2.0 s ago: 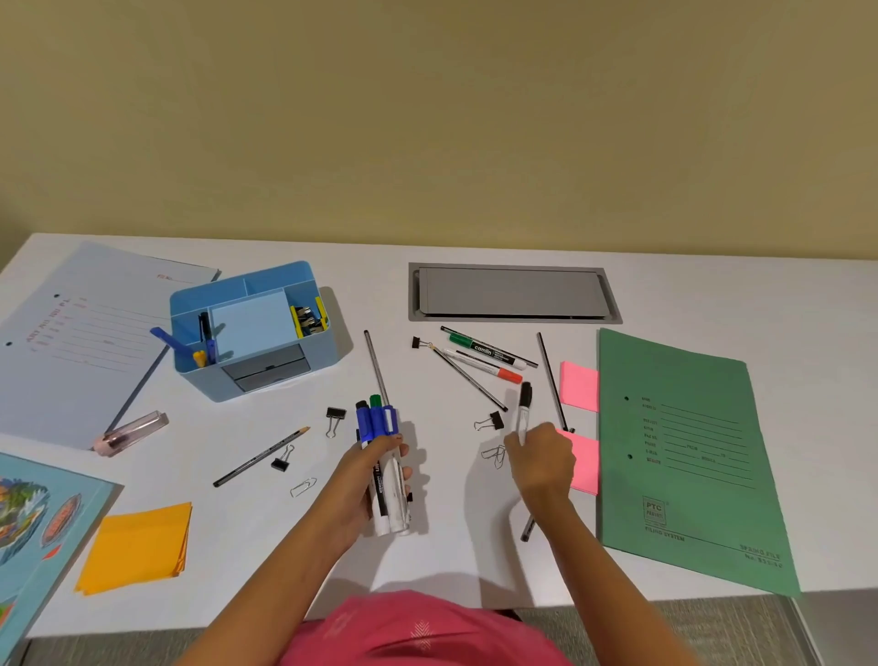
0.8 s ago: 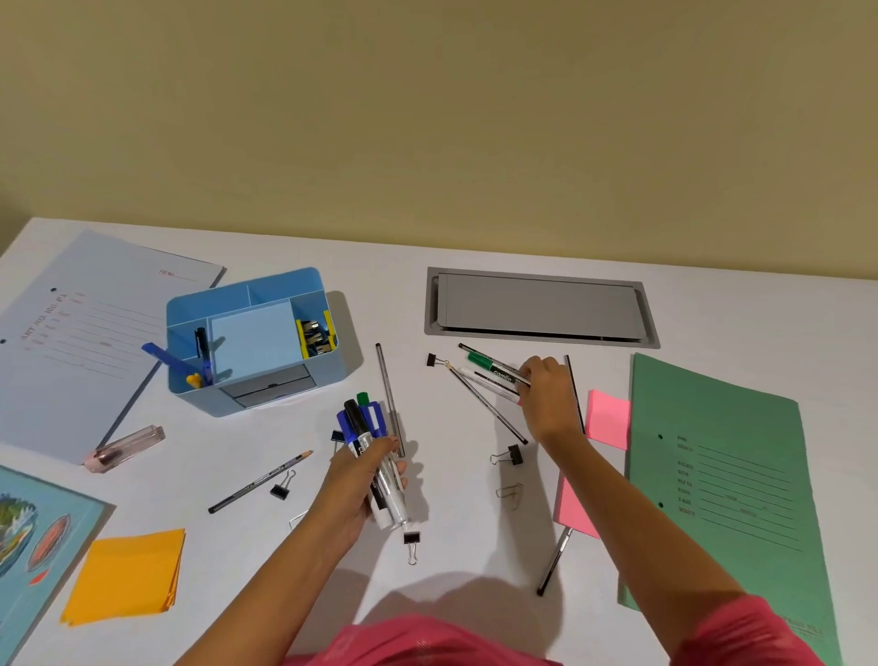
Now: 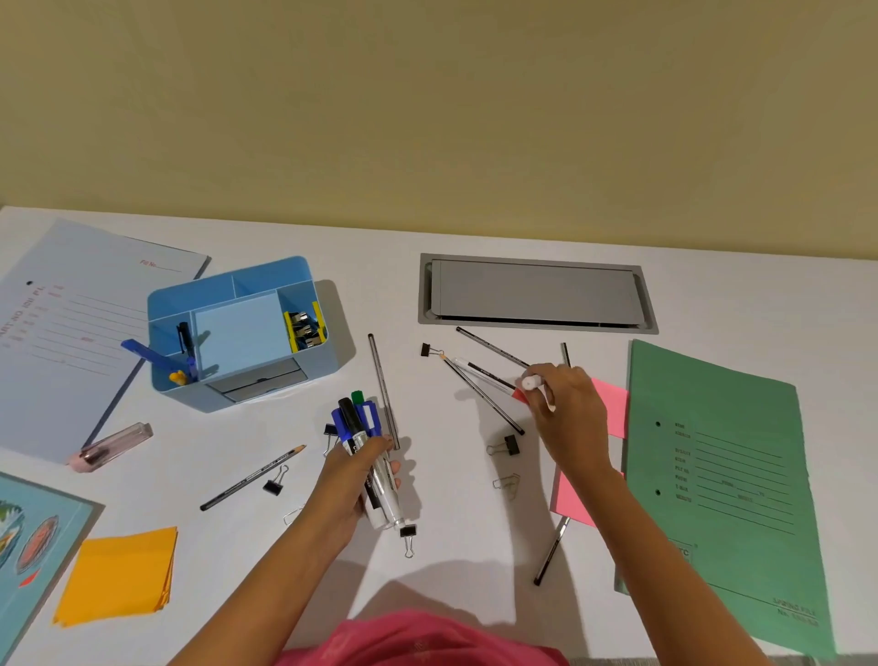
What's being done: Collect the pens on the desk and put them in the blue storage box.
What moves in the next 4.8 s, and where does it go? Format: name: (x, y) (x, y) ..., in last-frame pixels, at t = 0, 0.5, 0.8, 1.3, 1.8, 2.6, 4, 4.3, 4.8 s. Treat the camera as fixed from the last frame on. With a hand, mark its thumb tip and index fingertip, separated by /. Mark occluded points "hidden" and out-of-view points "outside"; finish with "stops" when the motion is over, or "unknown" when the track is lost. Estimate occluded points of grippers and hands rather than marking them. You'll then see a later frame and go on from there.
bunch of markers: (369, 457) (362, 464) (368, 477) (344, 527) (314, 548) (273, 449) (184, 249) (161, 233) (142, 268)
green-capped marker: (538, 387) (494, 371) (468, 361) hidden hidden hidden hidden hidden hidden
red-capped marker: (495, 386) (493, 373) (485, 369) (346, 534) hidden hidden hidden hidden hidden
left hand: (391, 443)/(389, 435) (387, 450)/(384, 440) (390, 443)/(397, 458) (345, 450)/(396, 473) (302, 490)/(362, 477) (313, 461)/(288, 425) (114, 350)/(64, 317) (165, 358)/(126, 311) (149, 366)/(136, 333)
right hand: (532, 378)/(527, 378) (523, 413)/(515, 389) (476, 393)/(474, 372) (320, 523)/(311, 489) (328, 546)/(287, 527) (339, 449)/(295, 442) (156, 207)/(181, 183) (133, 199)/(153, 175) (104, 251)/(127, 228)

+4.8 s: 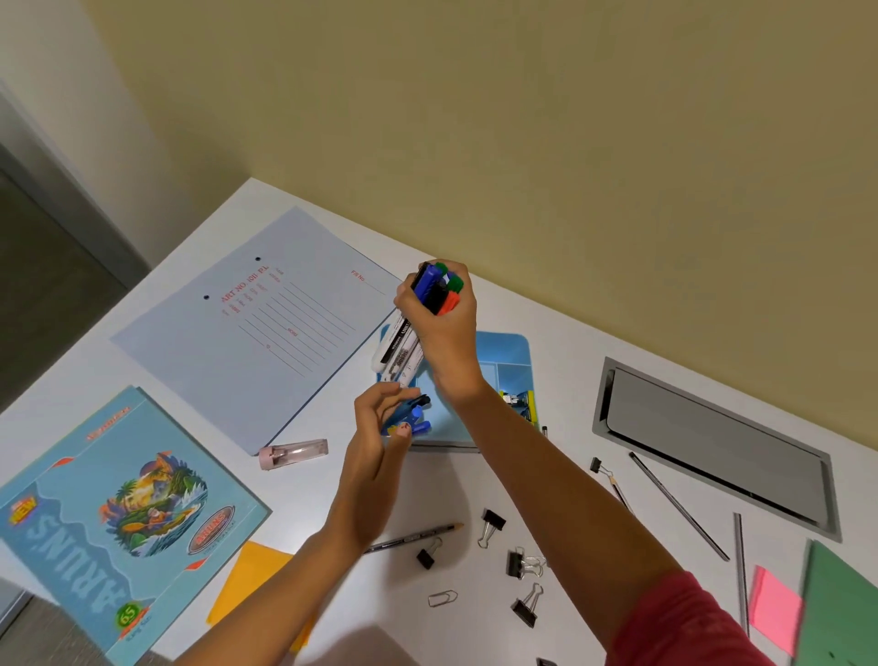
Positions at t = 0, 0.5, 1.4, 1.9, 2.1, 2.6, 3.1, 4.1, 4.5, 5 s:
bunch of markers: (418, 319) (426, 330) (414, 331) (418, 338) (417, 343) (407, 342) (401, 356) (392, 373) (390, 375) (385, 385)
left hand: (405, 422)/(404, 385) (390, 399)/(383, 359) (391, 373)/(379, 340) (404, 380)/(390, 338) (403, 374)/(395, 334) (406, 381)/(397, 340) (394, 368)/(396, 338) (404, 381)/(378, 338) (397, 380)/(378, 336) (400, 387)/(377, 342)
right hand: (398, 294)/(419, 276) (407, 304)/(434, 288) (385, 310)/(421, 290) (391, 321)/(427, 300) (390, 329)/(422, 308) (367, 344)/(404, 317) (370, 373)/(391, 336) (381, 331)/(370, 326) (385, 355)/(375, 336) (372, 362)/(371, 353)

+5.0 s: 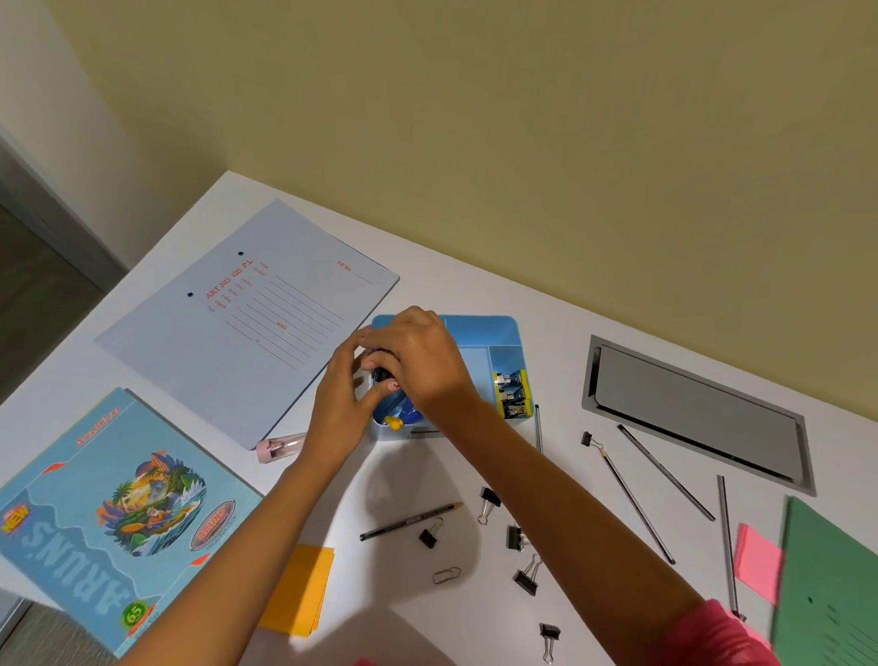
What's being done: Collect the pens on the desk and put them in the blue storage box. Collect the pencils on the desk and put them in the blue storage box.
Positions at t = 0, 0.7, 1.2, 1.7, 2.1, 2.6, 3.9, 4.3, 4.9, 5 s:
striped pencil: (410, 520) (410, 520) (410, 520) (410, 520) (413, 522) (435, 524) (511, 530) (616, 553) hidden hidden
striped pencil: (538, 433) (538, 433) (538, 433) (538, 433) (538, 433) (538, 433) (680, 613) outside hidden hidden
left hand: (394, 373)/(369, 330) (394, 374)/(378, 329) (389, 372)/(373, 333) (354, 414)/(354, 390) (354, 507)/(367, 502) (396, 529)/(406, 507) (502, 538)/(525, 562) (631, 565)/(626, 576) (620, 560)/(602, 580) (619, 558)/(607, 584)
right hand: (366, 350)/(363, 342) (371, 370)/(387, 320) (426, 382)/(416, 332) (473, 417)/(463, 381) (461, 519)/(443, 497) (486, 547)/(464, 522) (641, 550)/(637, 542) (696, 575)/(688, 581) (745, 589)/(759, 582) (742, 586)/(743, 584)

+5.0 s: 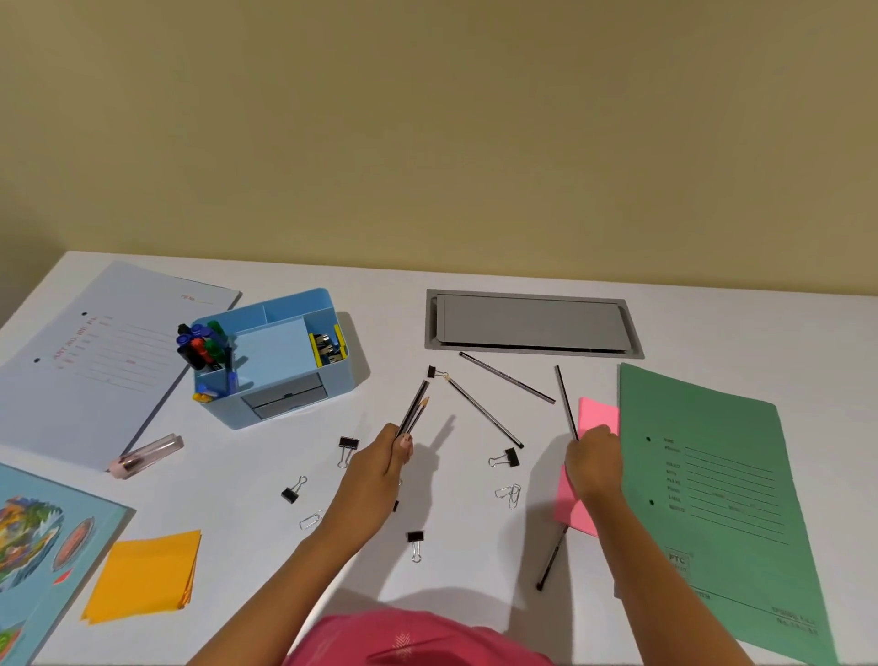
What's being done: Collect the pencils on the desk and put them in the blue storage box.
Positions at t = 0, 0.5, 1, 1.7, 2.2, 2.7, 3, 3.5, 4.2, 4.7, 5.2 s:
striped pencil: (569, 412) (466, 434) hidden hidden hidden hidden hidden hidden hidden hidden hidden
striped pencil: (484, 412) (484, 412) (484, 412) (479, 396) (474, 398) (477, 404) (414, 448) hidden hidden hidden hidden
striped pencil: (557, 547) (557, 547) (557, 547) (557, 547) (557, 547) (557, 547) (557, 547) (557, 547) (486, 505) hidden hidden
bunch of striped pencils: (403, 428) (426, 436) (400, 438) (421, 402) (417, 414) (383, 449) (384, 464) (378, 497) (367, 509) (362, 494) (349, 441)
left hand: (405, 433)/(405, 459) (458, 420)/(453, 433) (411, 431)/(419, 439) (431, 400)/(442, 380) (424, 415)/(426, 430) (398, 434)/(402, 448) (403, 443)/(412, 441) (399, 481)/(403, 473) (396, 497)/(397, 486) (380, 466)/(384, 477) (365, 441)/(376, 449)
right hand: (580, 444)/(585, 444) (470, 468)/(475, 471) (547, 412)/(545, 400) (484, 392)/(483, 390) (479, 387)/(479, 385) (483, 406)/(489, 412) (419, 457)/(420, 462) (507, 500)/(508, 498) (483, 529)/(486, 546) (390, 497)/(389, 500) (408, 468)/(361, 462)

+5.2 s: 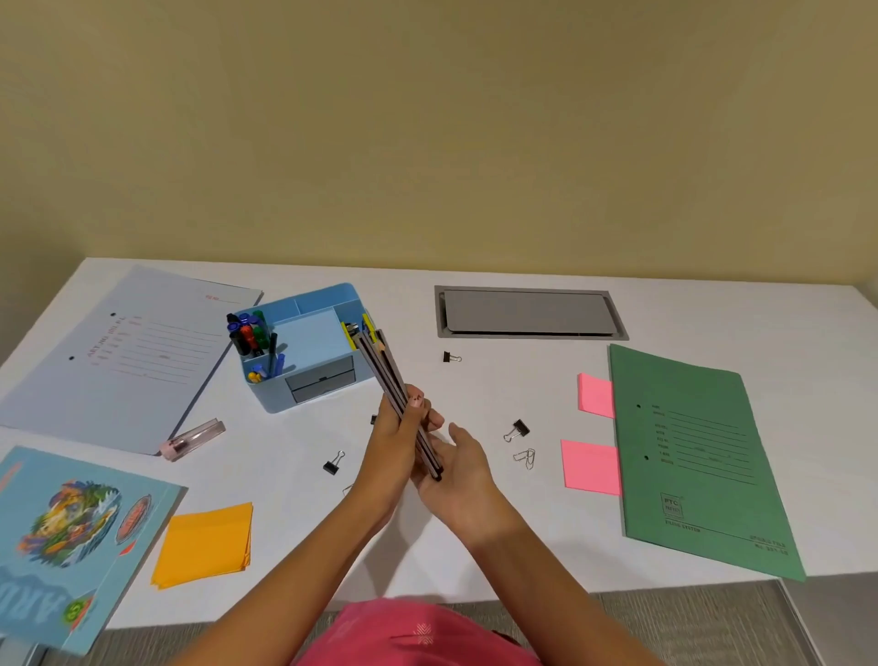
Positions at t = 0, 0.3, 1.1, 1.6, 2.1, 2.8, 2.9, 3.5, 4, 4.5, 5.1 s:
bunch of striped pencils: (399, 401) (386, 399) (372, 424) (382, 412) (385, 417) (368, 399) (371, 371) (305, 270) (289, 301) (285, 302) (294, 296)
clear tube with pink cap: (193, 439) (193, 439) (193, 439) (193, 439) (193, 439) (193, 439) (193, 439) (193, 439) (193, 439) (193, 439) (214, 384)
left hand: (419, 396)/(429, 401) (402, 392)/(414, 396) (383, 426)/(398, 422) (371, 429)/(385, 405) (390, 427)/(377, 426) (366, 411)/(362, 399) (341, 402)/(329, 374) (312, 450)/(262, 437) (309, 460)/(276, 450) (309, 457)/(276, 448) (210, 435)/(206, 422)
right hand: (447, 426)/(406, 423) (427, 392)/(399, 394) (376, 379)/(356, 369) (386, 402)/(387, 387) (400, 406)/(395, 399) (389, 389)/(382, 382) (395, 364)/(388, 357) (317, 262)/(310, 262) (292, 301)/(287, 301) (289, 307)/(288, 299) (331, 314)/(322, 306)

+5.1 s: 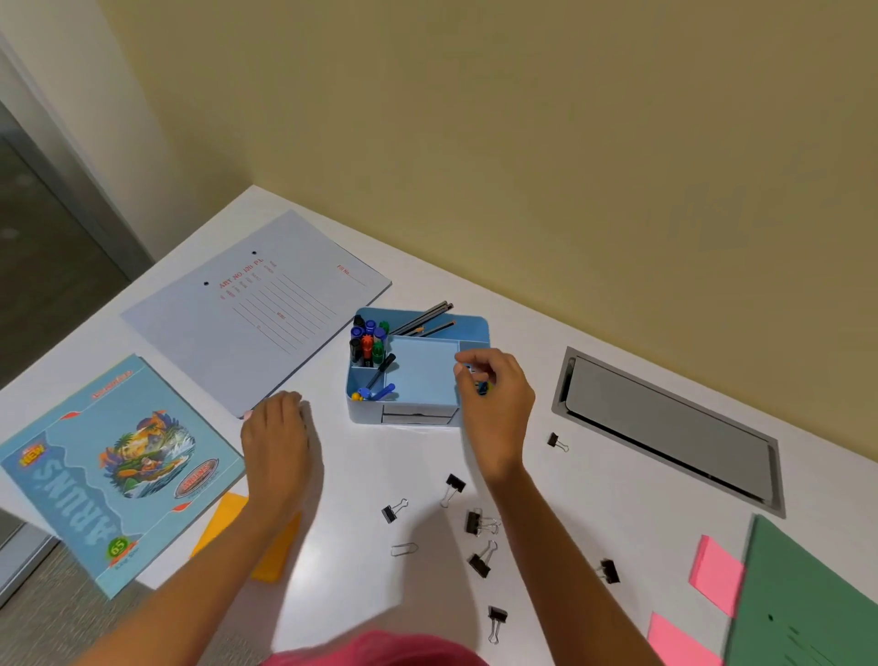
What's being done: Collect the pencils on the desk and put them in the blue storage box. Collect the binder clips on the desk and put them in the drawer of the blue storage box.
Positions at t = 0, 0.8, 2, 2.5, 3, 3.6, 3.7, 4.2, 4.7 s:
clear tube with pink cap: (316, 382) (387, 318) (395, 330) stops
black binder clip: (392, 512) (392, 512) (392, 512) (392, 512) (392, 512) (388, 514) (384, 516) (384, 538) (414, 563)
black binder clip: (481, 563) (481, 563) (481, 563) (481, 563) (481, 563) (480, 561) (483, 559) (483, 550) (414, 572)
left hand: (292, 426)/(294, 410) (369, 289)/(375, 298) (332, 406)/(350, 396) (358, 509)/(372, 502) (406, 518)/(398, 501) (387, 510)/(396, 504) (378, 511)/(394, 508) (383, 530)/(401, 534) (421, 530)/(438, 561)
right hand: (462, 368)/(458, 357) (390, 351)/(403, 330) (442, 325)/(432, 323) (505, 524)/(490, 520) (510, 578)/(500, 567) (483, 565)/(493, 558) (479, 557)/(502, 561) (479, 555)/(493, 547) (433, 573)/(450, 556)

